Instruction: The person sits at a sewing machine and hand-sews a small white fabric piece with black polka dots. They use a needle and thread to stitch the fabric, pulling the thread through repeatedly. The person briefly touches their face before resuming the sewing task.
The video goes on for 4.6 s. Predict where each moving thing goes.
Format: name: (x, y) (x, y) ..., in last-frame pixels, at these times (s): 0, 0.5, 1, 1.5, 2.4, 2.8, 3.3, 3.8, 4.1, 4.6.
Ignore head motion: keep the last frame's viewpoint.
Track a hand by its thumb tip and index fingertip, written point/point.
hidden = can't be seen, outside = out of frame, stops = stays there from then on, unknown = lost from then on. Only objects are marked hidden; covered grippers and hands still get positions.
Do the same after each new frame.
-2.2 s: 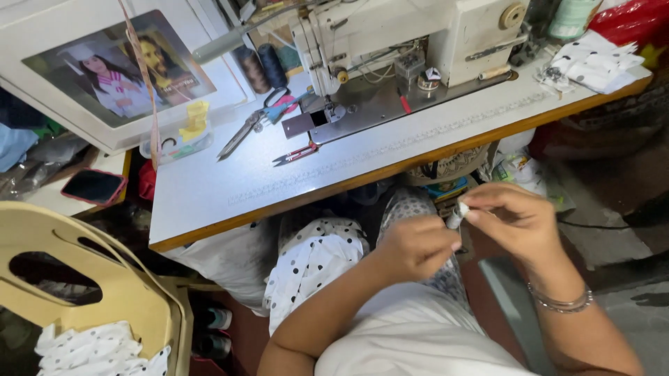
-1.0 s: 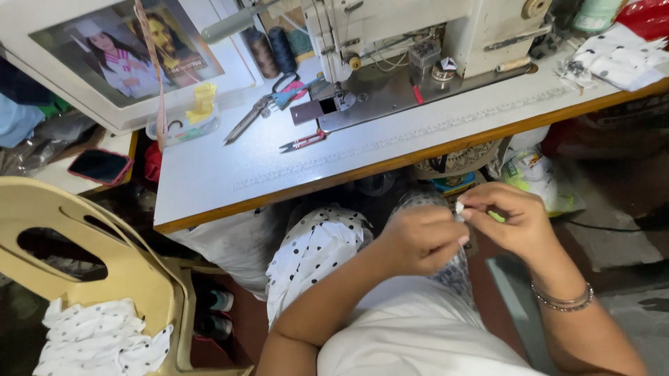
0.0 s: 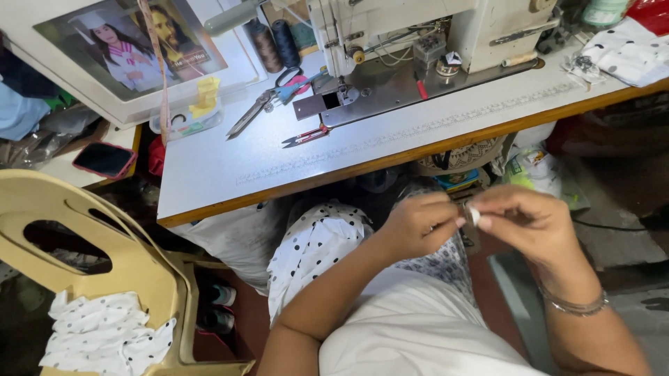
small metal bobbin with white thread: (473, 215) (465, 191) (468, 211) (469, 207) (455, 191) (458, 230) (521, 255) (489, 275) (435, 226) (431, 211)
left hand: (460, 218)/(459, 227) (464, 222)/(456, 230) (457, 222)/(452, 231) (457, 224)/(456, 231) (455, 213)/(457, 218) (447, 212)/(446, 218) (393, 207)/(395, 212) (329, 222)/(330, 227) (390, 220)/(398, 198) (423, 226)/(428, 225)
right hand: (477, 224)/(476, 211) (467, 198)/(467, 189) (474, 216)/(474, 204) (471, 213)/(471, 204) (457, 197)/(456, 189) (462, 234)/(455, 225) (533, 255)/(522, 243) (495, 272)/(486, 266) (443, 231)/(439, 218) (434, 216)/(434, 203)

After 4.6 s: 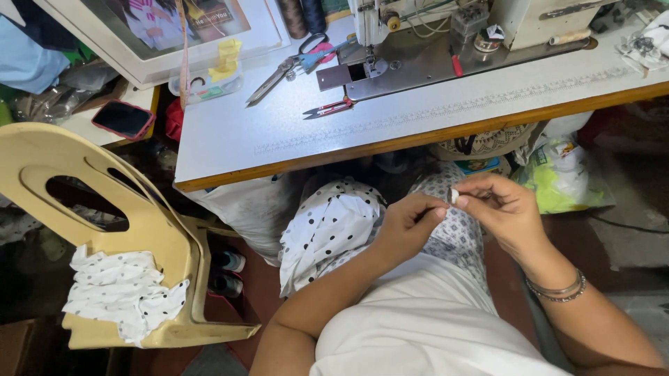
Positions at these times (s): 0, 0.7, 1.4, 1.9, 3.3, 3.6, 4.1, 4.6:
small metal bobbin with white thread: (454, 195) (448, 214) (449, 200) (450, 216) (458, 218) (452, 209) (457, 217) (453, 212)
left hand: (444, 210)/(448, 209) (441, 212)/(444, 217) (442, 218)/(442, 226) (436, 213)/(441, 219) (441, 205)/(437, 216) (443, 202)/(442, 213) (444, 201)/(445, 210) (442, 200)/(446, 206)
right hand: (456, 201)/(458, 187) (451, 219)/(451, 213) (454, 208)/(453, 197) (454, 220)/(450, 214) (461, 220)/(464, 204) (457, 213)/(460, 204) (463, 220)/(472, 210) (457, 214)/(469, 210)

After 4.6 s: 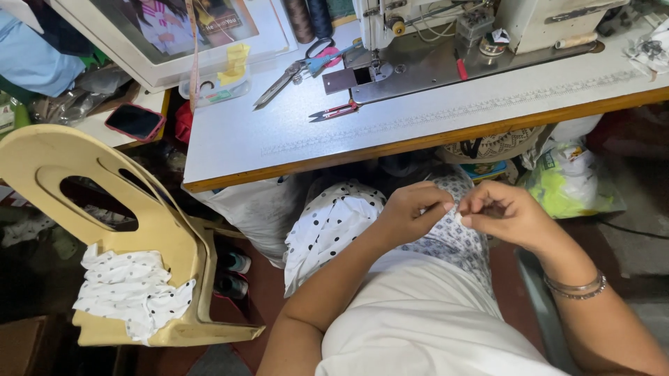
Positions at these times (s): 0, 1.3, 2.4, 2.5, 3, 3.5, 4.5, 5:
small metal bobbin with white thread: (460, 217) (459, 220) (472, 228) (476, 207) (473, 207) (475, 200) (465, 216) (446, 203)
left hand: (449, 205)/(453, 211) (433, 204)/(440, 210) (448, 198)/(446, 209) (459, 221)/(454, 228) (460, 216)/(450, 224) (464, 214)/(454, 223) (457, 223)/(464, 206) (447, 206)/(449, 197)
right hand: (464, 220)/(476, 215) (462, 228)/(459, 218) (477, 231)/(476, 217) (480, 212)/(481, 202) (475, 212)/(477, 204) (479, 205)/(481, 193) (473, 214)/(476, 195) (448, 208)/(443, 194)

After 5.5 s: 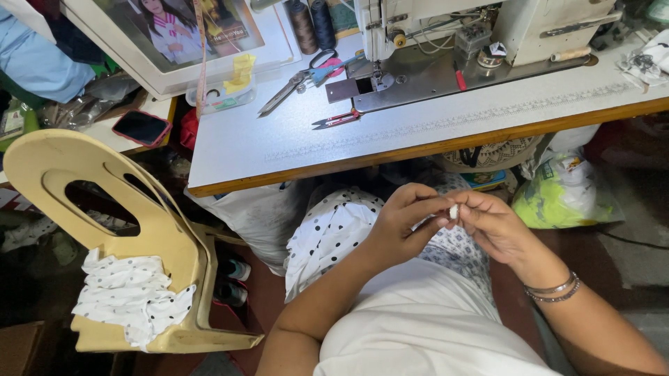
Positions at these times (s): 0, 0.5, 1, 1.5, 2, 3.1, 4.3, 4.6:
small metal bobbin with white thread: (454, 212) (450, 214) (424, 198) (437, 217) (437, 216) (441, 212) (435, 213) (440, 218)
left hand: (449, 216)/(455, 203) (449, 218)/(451, 207) (425, 204)/(422, 190) (436, 220)/(440, 212) (435, 218)/(439, 210) (437, 215)/(441, 206) (433, 214)/(437, 208) (436, 217)/(442, 212)
right hand: (458, 204)/(445, 206) (449, 206)/(439, 206) (444, 223)/(434, 231) (449, 204)/(449, 216) (449, 208)/(447, 220) (440, 224)/(433, 230) (446, 226)/(441, 231) (445, 201)/(441, 213)

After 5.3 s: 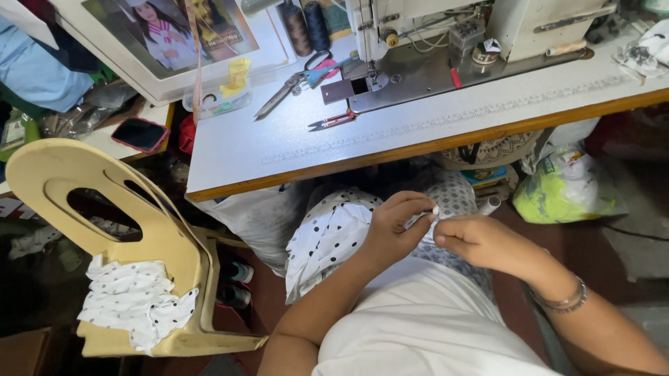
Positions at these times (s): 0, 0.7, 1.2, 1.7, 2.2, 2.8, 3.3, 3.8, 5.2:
right hand: (437, 235)/(440, 242) (447, 201)/(446, 212) (446, 196)/(449, 210) (447, 198)/(447, 212) (444, 200)/(444, 209) (445, 199)/(443, 210) (446, 193)/(444, 203) (440, 217)/(442, 223) (437, 242)/(446, 247)

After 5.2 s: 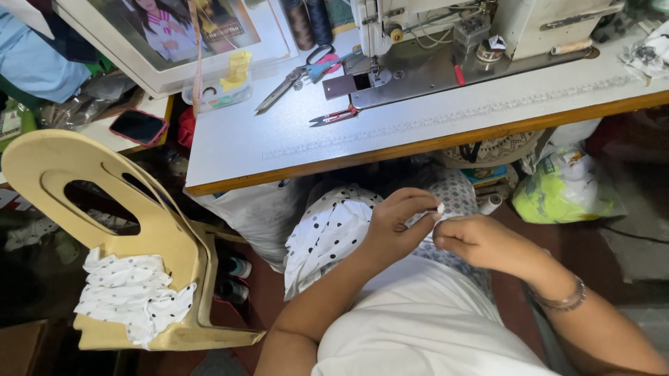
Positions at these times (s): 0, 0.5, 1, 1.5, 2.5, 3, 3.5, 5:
right hand: (436, 240)/(446, 245) (442, 234)/(442, 240) (441, 219)/(444, 227) (438, 219)/(439, 225) (442, 219)/(435, 224) (442, 219)/(435, 221) (438, 219)/(435, 223) (434, 232)/(433, 239)

